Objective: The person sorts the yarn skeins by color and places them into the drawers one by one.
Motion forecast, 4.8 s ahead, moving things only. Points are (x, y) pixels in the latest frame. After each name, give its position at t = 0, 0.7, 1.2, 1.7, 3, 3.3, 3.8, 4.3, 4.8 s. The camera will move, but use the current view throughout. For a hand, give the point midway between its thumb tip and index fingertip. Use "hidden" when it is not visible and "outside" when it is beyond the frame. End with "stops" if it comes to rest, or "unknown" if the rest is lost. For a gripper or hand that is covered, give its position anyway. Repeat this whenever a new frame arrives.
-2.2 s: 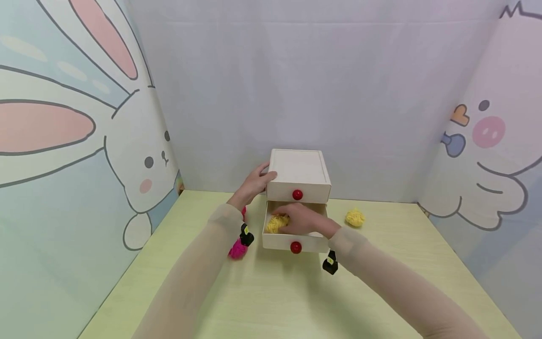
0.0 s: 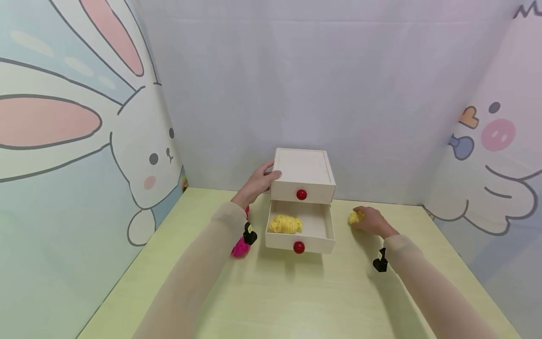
round yellow yarn skein: (357, 218) (352, 218) (334, 216) (316, 221) (311, 224) stops
right hand: (357, 220) (352, 221) (332, 219) (314, 224) (315, 219) (335, 218) (345, 243) (330, 267) (301, 264)

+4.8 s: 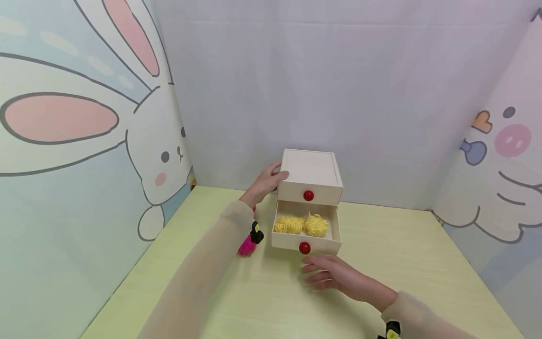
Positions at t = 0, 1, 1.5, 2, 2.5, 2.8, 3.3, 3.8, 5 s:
white drawer with red knob: (306, 243) (307, 241) (307, 228) (307, 217) (306, 212) stops
right hand: (307, 264) (302, 249) (303, 235) (303, 222) (304, 216) (304, 215) (305, 216) (316, 230) (303, 233)

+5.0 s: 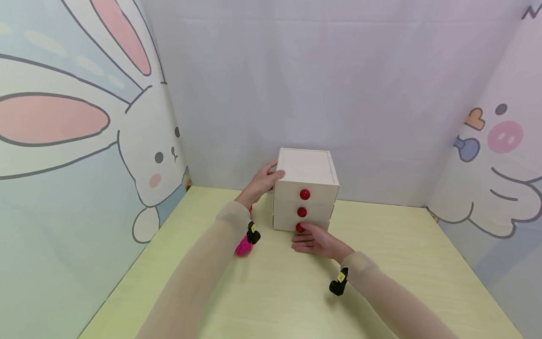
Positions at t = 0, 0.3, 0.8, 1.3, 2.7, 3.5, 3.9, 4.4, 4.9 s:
white drawer with red knob: (301, 225) (300, 225) (301, 225) (300, 227) (299, 252) stops
right hand: (299, 232) (297, 232) (298, 231) (297, 234) (296, 262) (319, 277) (351, 233) (344, 175) (338, 167)

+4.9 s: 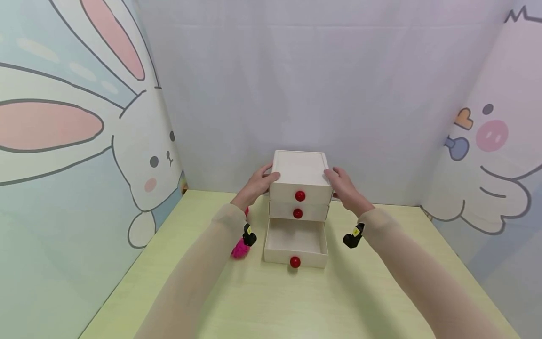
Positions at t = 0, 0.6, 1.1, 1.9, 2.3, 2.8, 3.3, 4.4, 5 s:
short magenta yarn skein: (240, 250) (240, 250) (240, 250) (240, 250) (240, 247) (243, 242) (265, 224) (310, 239) (311, 243)

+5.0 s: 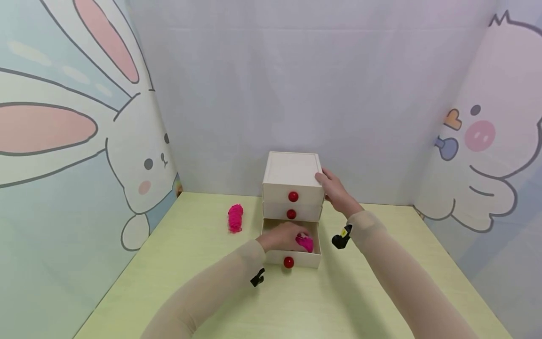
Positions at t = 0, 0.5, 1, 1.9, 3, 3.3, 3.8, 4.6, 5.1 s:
long hot pink yarn skein: (235, 218) (235, 218) (235, 218) (237, 217) (235, 222) (241, 219) (259, 225) (280, 240) (283, 243)
left hand: (309, 247) (282, 229) (248, 206) (236, 210) (237, 221) (244, 220) (263, 228) (286, 242) (288, 246)

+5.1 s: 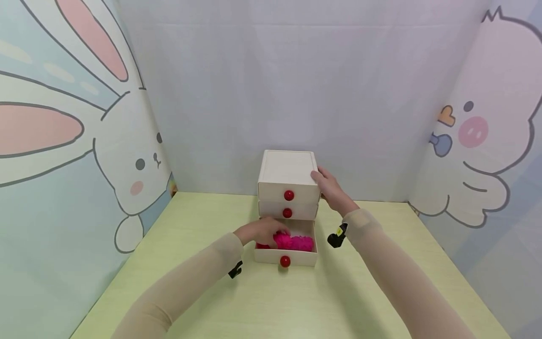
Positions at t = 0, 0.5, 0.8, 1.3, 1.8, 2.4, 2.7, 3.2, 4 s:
left hand: (283, 245) (282, 238) (277, 230) (271, 251) (275, 272) (288, 270) (289, 266) (290, 263) (291, 256)

